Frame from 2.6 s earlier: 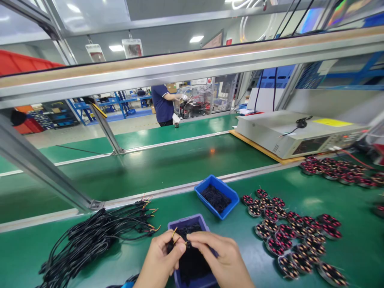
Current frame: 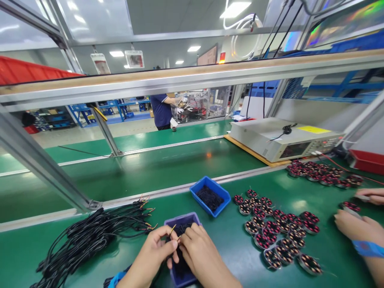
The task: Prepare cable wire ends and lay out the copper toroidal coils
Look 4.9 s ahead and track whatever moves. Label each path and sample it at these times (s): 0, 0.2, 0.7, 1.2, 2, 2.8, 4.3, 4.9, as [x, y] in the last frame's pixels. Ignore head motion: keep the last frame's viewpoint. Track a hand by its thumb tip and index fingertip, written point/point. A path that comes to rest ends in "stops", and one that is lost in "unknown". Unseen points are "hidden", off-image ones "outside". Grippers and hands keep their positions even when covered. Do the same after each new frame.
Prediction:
bunch of black cables with colored wire ends: [168, 239] [166, 238] [167, 239] [168, 241] [168, 241] [168, 243] [172, 245] [171, 250]
left hand: [180, 238]/[176, 243] [178, 233]/[175, 240] [180, 233]/[177, 241] [182, 237]/[178, 242] [181, 236]/[178, 243] [182, 239]/[177, 246] [182, 246]/[175, 240] [178, 240]/[175, 241]
right hand: [183, 240]/[181, 248] [186, 234]/[182, 244] [189, 231]/[185, 239] [186, 232]/[183, 242] [188, 233]/[177, 236] [190, 236]/[184, 232] [184, 246]/[184, 258] [180, 243]/[181, 253]

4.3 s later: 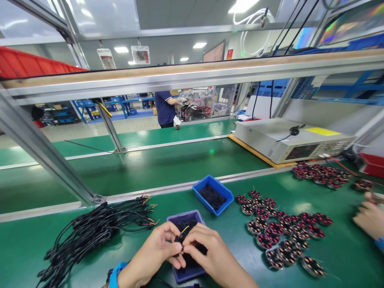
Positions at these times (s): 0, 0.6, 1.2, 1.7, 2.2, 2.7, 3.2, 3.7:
left hand: [185, 242]/[177, 236] [182, 236]/[178, 236] [182, 230]/[177, 239] [182, 232]/[177, 241] [183, 236]/[180, 244] stops
right hand: [187, 242]/[186, 253] [182, 239]/[183, 248] [191, 228]/[185, 234] [190, 230]/[184, 235] [186, 234]/[181, 239] [186, 230]/[181, 232] [189, 228]/[183, 232] [185, 235]/[178, 241]

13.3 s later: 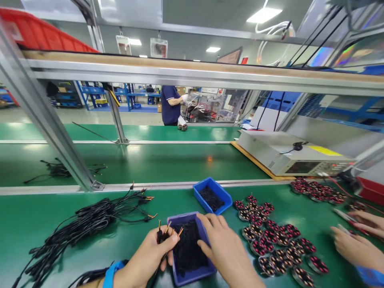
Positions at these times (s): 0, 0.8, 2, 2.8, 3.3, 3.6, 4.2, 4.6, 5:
bunch of black cables with colored wire ends: [163, 238] [161, 242] [160, 241] [161, 243] [161, 243] [162, 244] [163, 253] [161, 244] [161, 240]
left hand: [181, 231]/[174, 241] [177, 232]/[173, 240] [177, 233]/[174, 240] [179, 237]/[174, 246] [178, 237]/[175, 245] [178, 239]/[175, 248] [184, 261]/[176, 256] [176, 239]/[173, 240] [178, 239]/[171, 244]
right hand: [205, 238]/[195, 219] [188, 228]/[180, 231] [183, 231]/[177, 238] [183, 232]/[176, 238] [189, 230]/[180, 238] [185, 233]/[178, 243] [186, 252]/[181, 260] [186, 246]/[181, 243] [187, 237]/[180, 241]

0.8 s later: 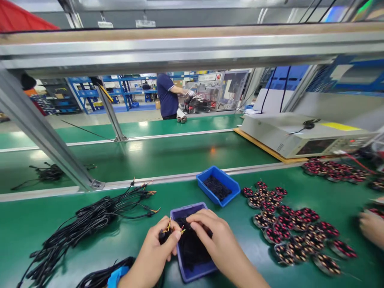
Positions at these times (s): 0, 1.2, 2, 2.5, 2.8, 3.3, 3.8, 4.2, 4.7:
bunch of black cables with colored wire ends: [165, 237] [164, 237] [165, 238] [165, 238] [165, 239] [167, 249] [164, 240] [164, 235] [168, 240]
left hand: [181, 225]/[178, 235] [181, 226]/[179, 234] [184, 230]/[180, 241] [183, 230]/[181, 239] [184, 233]/[181, 242] [191, 256]/[182, 251] [180, 233]/[178, 235] [183, 233]/[176, 239] [184, 238]/[180, 242]
right hand: [194, 220]/[185, 224] [187, 224]/[182, 232] [188, 225]/[181, 231] [194, 222]/[185, 232] [190, 226]/[183, 237] [193, 246]/[187, 255] [193, 239]/[187, 237] [193, 230]/[187, 235] [195, 230]/[188, 239]

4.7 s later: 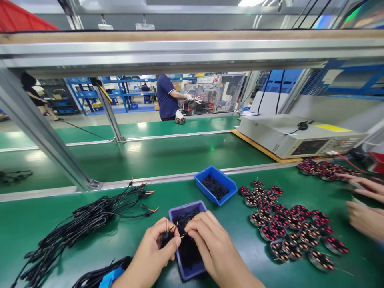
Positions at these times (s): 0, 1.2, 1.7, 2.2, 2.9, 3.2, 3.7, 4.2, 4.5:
left hand: [182, 235]/[178, 240] [182, 230]/[175, 239] [182, 231]/[177, 239] [185, 235]/[177, 242] [180, 246]/[176, 237] [181, 240]/[175, 237] [173, 232]/[180, 223] [181, 251]/[177, 237] [179, 258]/[177, 245]
right hand: [193, 227]/[186, 236] [189, 225]/[183, 228] [186, 227]/[179, 231] [186, 225]/[183, 228] [186, 235]/[177, 239] [182, 243]/[176, 241] [188, 231]/[189, 225] [195, 227]/[183, 231] [194, 225]/[185, 227]

